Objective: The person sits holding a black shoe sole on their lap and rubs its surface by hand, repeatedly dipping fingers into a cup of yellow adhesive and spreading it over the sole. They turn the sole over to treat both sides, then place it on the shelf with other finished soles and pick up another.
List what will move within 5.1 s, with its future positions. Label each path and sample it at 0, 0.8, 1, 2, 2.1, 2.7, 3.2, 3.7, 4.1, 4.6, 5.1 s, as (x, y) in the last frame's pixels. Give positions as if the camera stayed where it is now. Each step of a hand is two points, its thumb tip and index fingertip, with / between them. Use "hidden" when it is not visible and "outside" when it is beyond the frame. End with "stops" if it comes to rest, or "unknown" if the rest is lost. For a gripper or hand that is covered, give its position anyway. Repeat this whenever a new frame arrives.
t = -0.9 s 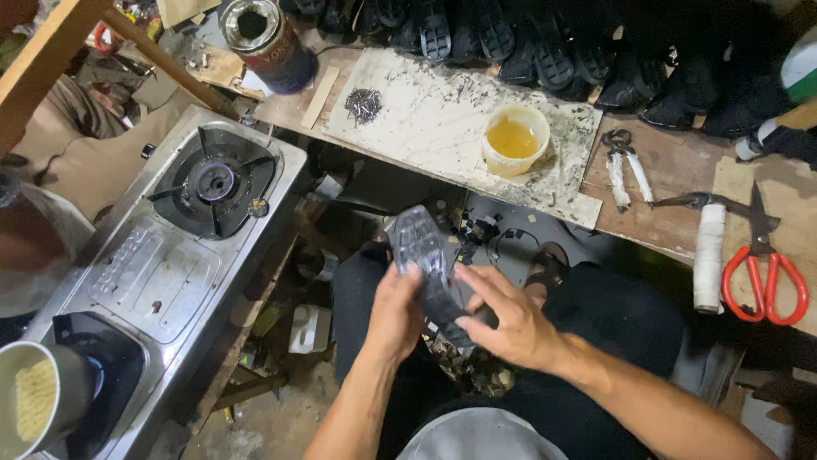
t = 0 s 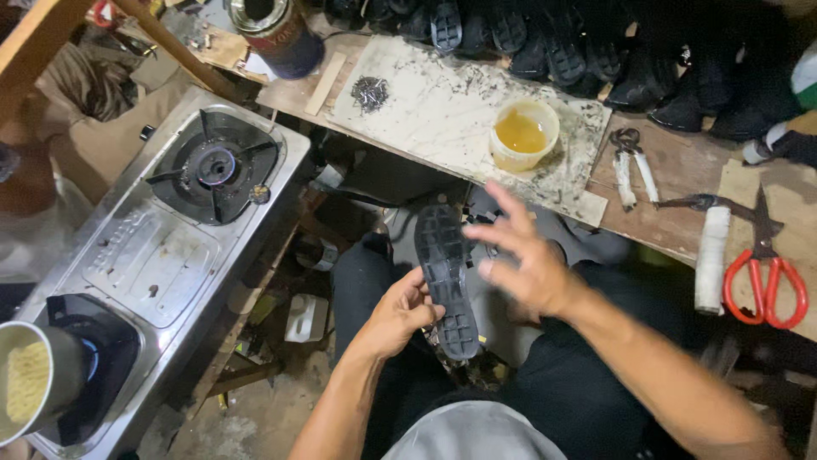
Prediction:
black rubber shoe sole: (446, 279) (445, 267) (440, 264) (475, 311) (463, 307) (429, 293) (449, 307) (454, 307) (455, 303) (444, 302) (433, 289)
left hand: (440, 312)/(452, 269) (440, 294)/(448, 254) (436, 283)/(442, 248) (439, 327)/(465, 292) (471, 329)/(478, 286) (427, 309)/(437, 269) (443, 318)/(465, 282) (449, 323)/(471, 289) (450, 317)/(470, 278) (441, 306)/(454, 270) (438, 309)/(443, 271)
right hand: (490, 270)/(474, 245) (490, 297)/(459, 293) (494, 299)/(472, 301) (497, 254)/(498, 189) (479, 258)/(472, 205) (522, 150)/(537, 151) (498, 260)/(468, 243) (498, 271)/(468, 254) (496, 267)/(467, 247) (496, 278)/(463, 284) (519, 170)/(532, 146)

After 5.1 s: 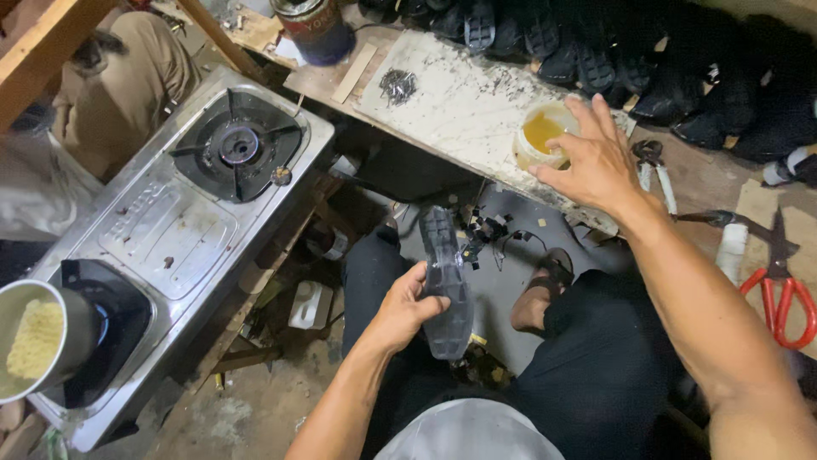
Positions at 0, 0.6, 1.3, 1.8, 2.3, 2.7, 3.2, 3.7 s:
black rubber shoe sole: (444, 282) (439, 266) (433, 248) (462, 270) (499, 335) (466, 308) (440, 65) hidden
left hand: (448, 303)/(456, 266) (444, 296)/(447, 247) (448, 270)/(433, 227) (465, 295)/(464, 249) (471, 356)/(505, 319) (423, 315)/(433, 275) (408, 267)/(404, 243) (392, 275)/(393, 261)
right hand: (538, 173)/(553, 150) (502, 306)/(471, 301) (489, 311)/(458, 306) (516, 320)/(480, 306) (554, 315)/(502, 268) (541, 312)/(485, 265) (467, 78)/(485, 26) outside

